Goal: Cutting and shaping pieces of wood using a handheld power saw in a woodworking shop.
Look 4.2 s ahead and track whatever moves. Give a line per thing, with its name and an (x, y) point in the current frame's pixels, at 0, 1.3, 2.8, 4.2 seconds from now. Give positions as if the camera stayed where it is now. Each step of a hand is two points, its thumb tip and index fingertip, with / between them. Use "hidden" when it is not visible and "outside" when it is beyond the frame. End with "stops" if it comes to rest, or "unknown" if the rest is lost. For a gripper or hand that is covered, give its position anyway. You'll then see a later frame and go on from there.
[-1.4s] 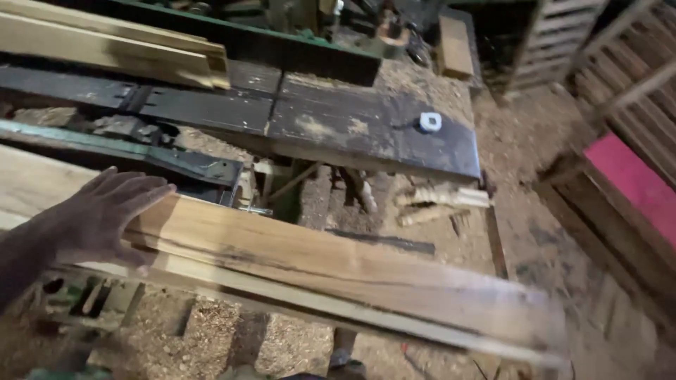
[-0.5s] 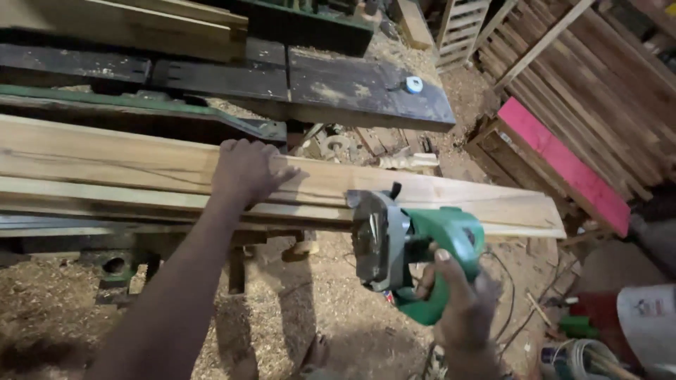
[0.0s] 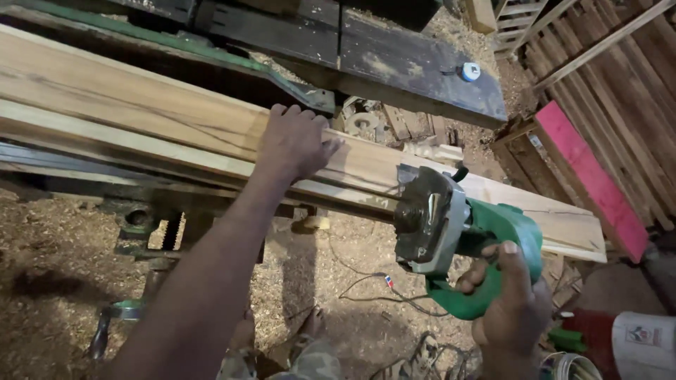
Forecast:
green handheld circular saw: (465, 234) (466, 227) (466, 216) (468, 210)
right hand: (510, 243)/(489, 249) (517, 237)/(496, 240) (515, 225)/(495, 233) (515, 217)/(494, 224)

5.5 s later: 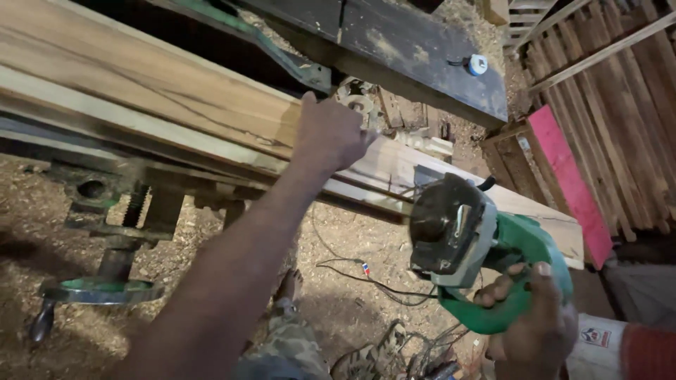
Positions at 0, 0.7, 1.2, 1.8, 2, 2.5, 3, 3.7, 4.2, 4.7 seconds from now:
green handheld circular saw: (488, 245) (486, 237) (486, 236) (485, 232) (484, 228) (483, 223) (484, 222) (483, 235) (481, 220) (482, 217)
right hand: (543, 267)/(516, 268) (542, 259)/(515, 259) (540, 255)/(513, 257) (538, 252)/(513, 257) (537, 247)/(513, 252) (536, 241)/(512, 245) (539, 241)/(512, 245) (536, 252)/(511, 256) (530, 236)/(507, 241) (533, 233)/(507, 237)

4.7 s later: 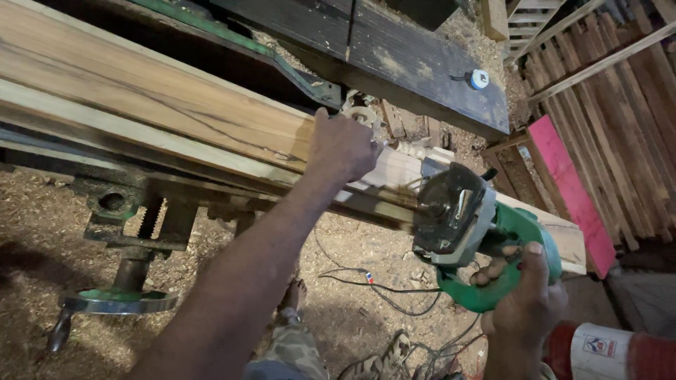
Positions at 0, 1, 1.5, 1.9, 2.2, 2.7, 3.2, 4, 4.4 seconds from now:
green handheld circular saw: (486, 230) (479, 233) (478, 230) (480, 247) (475, 238) (475, 225) (477, 251) (472, 224) (470, 225)
left hand: (384, 148)/(360, 153) (378, 143)/(360, 151) (381, 145)/(359, 154) (381, 139)/(359, 153) (376, 139)/(361, 149) (371, 144)/(361, 157) (377, 141)/(362, 152) (370, 144)/(363, 154) (371, 144)/(364, 153)
right hand: (536, 245)/(510, 249) (527, 247)/(505, 252) (527, 243)/(506, 247) (528, 259)/(504, 264) (521, 253)/(501, 261) (523, 241)/(499, 244) (524, 264)/(501, 267) (520, 239)/(497, 243) (519, 240)/(496, 245)

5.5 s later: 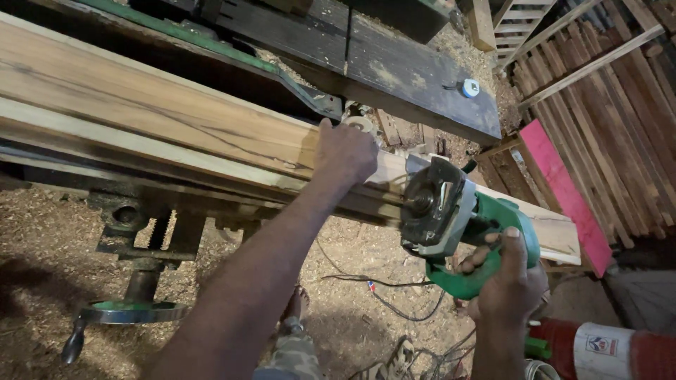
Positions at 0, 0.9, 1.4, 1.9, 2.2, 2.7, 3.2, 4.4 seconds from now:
green handheld circular saw: (469, 222) hidden hidden (204, 211) (61, 136) (34, 94) (11, 75) (12, 58)
left hand: (369, 150)/(361, 164) (341, 149)/(346, 136) outside outside outside outside outside outside

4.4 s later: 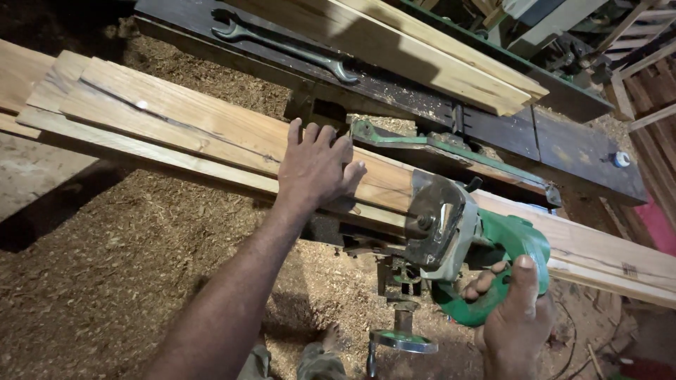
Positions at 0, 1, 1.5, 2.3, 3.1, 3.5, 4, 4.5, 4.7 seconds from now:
green handheld circular saw: (473, 243) (475, 233) (473, 244) (506, 268) (502, 257) (505, 252) (505, 248) (503, 241) (502, 239)
right hand: (528, 259)/(500, 268) (529, 246)/(501, 254) (525, 260)/(499, 265) (573, 290)/(538, 289) (570, 273)/(534, 273) (571, 268)/(537, 269) (568, 265)/(537, 269) (564, 253)/(534, 263) (564, 251)/(534, 257)

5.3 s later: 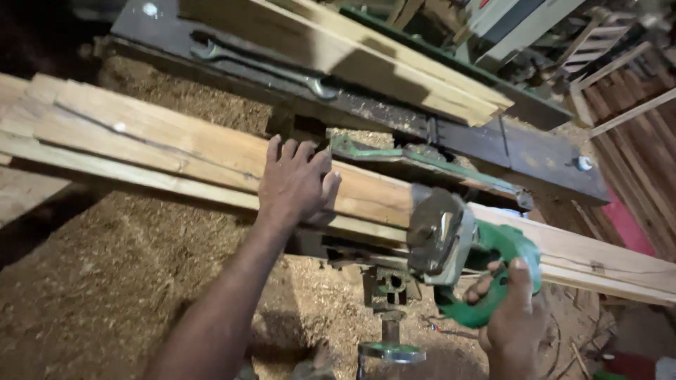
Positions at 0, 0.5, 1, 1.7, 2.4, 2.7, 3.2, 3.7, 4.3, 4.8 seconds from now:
green handheld circular saw: (471, 251) (468, 250) (469, 244) (462, 260) (460, 245) (463, 258) (457, 246) (454, 242) (452, 253) (453, 244)
right hand: (526, 262)/(499, 268) (514, 259)/(490, 269) (512, 250)/(485, 258) (505, 267)/(478, 278) (504, 253)/(479, 260) (506, 265)/(482, 273) (499, 254)/(476, 266) (498, 250)/(474, 257) (494, 264)/(471, 275) (498, 253)/(473, 259)

